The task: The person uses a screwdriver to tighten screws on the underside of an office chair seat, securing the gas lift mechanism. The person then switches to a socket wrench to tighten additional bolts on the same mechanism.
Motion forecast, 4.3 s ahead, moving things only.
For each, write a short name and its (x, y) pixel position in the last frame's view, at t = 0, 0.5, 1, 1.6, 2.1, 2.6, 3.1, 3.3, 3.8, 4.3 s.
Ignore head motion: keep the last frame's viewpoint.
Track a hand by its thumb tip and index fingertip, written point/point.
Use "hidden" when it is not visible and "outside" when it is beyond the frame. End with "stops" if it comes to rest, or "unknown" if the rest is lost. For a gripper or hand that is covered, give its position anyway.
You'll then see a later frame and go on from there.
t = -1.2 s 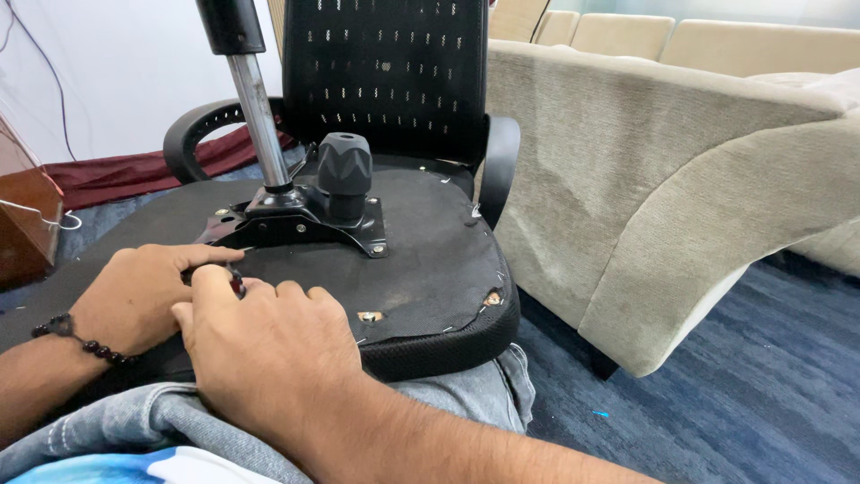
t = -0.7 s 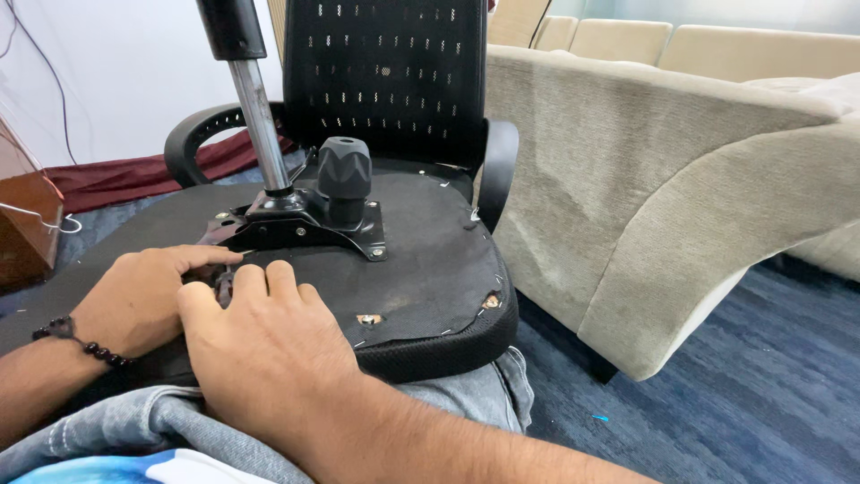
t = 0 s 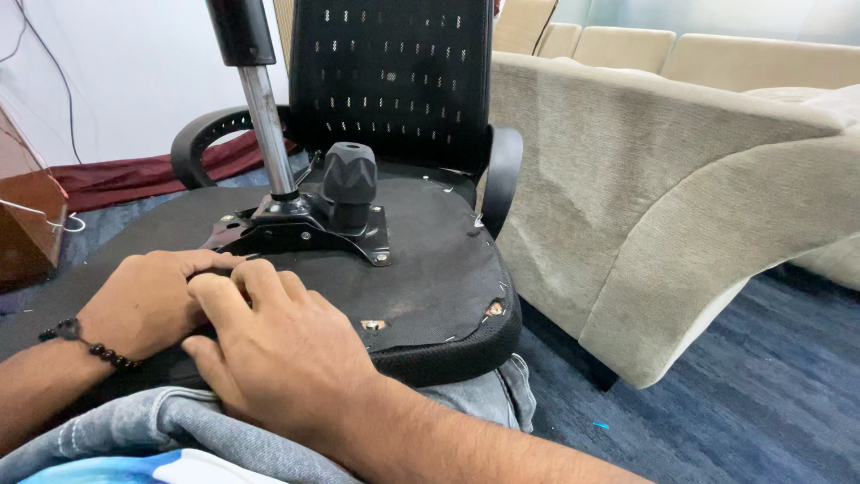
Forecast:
screwdriver with dark red and grey handle: (224, 282) (220, 275) (236, 270) (272, 270) (246, 274) (208, 272) (167, 270) (169, 287) (207, 305) (220, 302)
left hand: (230, 296)/(242, 274) (246, 283)/(241, 260) (250, 285)/(249, 262) (242, 280)/(239, 265) (240, 284)/(244, 261) (240, 282)/(239, 259) (238, 274)/(239, 274) (236, 285)/(246, 261) (254, 280)/(242, 296) (235, 286)/(229, 253)
right hand: (191, 349)/(200, 285) (230, 280)/(260, 269) (238, 299)/(264, 256) (240, 257)/(306, 277) (226, 295)/(273, 272) (236, 294)/(267, 282) (201, 354)/(234, 283) (187, 364)/(229, 284) (180, 339)/(219, 298) (190, 339)/(231, 318)

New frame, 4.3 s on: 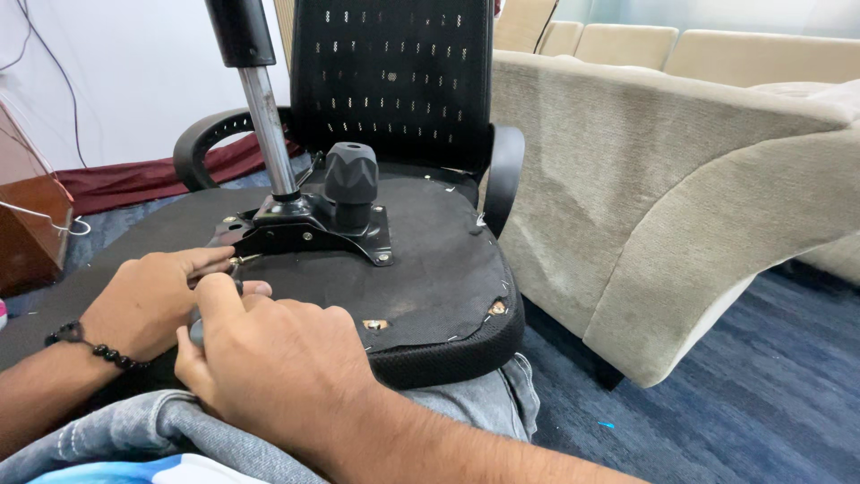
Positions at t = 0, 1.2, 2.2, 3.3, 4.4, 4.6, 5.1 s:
screwdriver with dark red and grey handle: (215, 304) (245, 297) (282, 266) (240, 286) (270, 285) (256, 287) (253, 286)
left hand: (235, 288)/(229, 255) (239, 289)/(233, 263) (252, 282)/(238, 264) (232, 288)/(262, 252) (237, 282)/(248, 266) (247, 288)/(248, 273) (232, 286)/(248, 268)
right hand: (184, 342)/(227, 320) (224, 319)/(269, 308) (318, 245)/(311, 280) (216, 303)/(253, 273) (235, 291)/(314, 323) (249, 305)/(298, 336) (222, 299)/(306, 325)

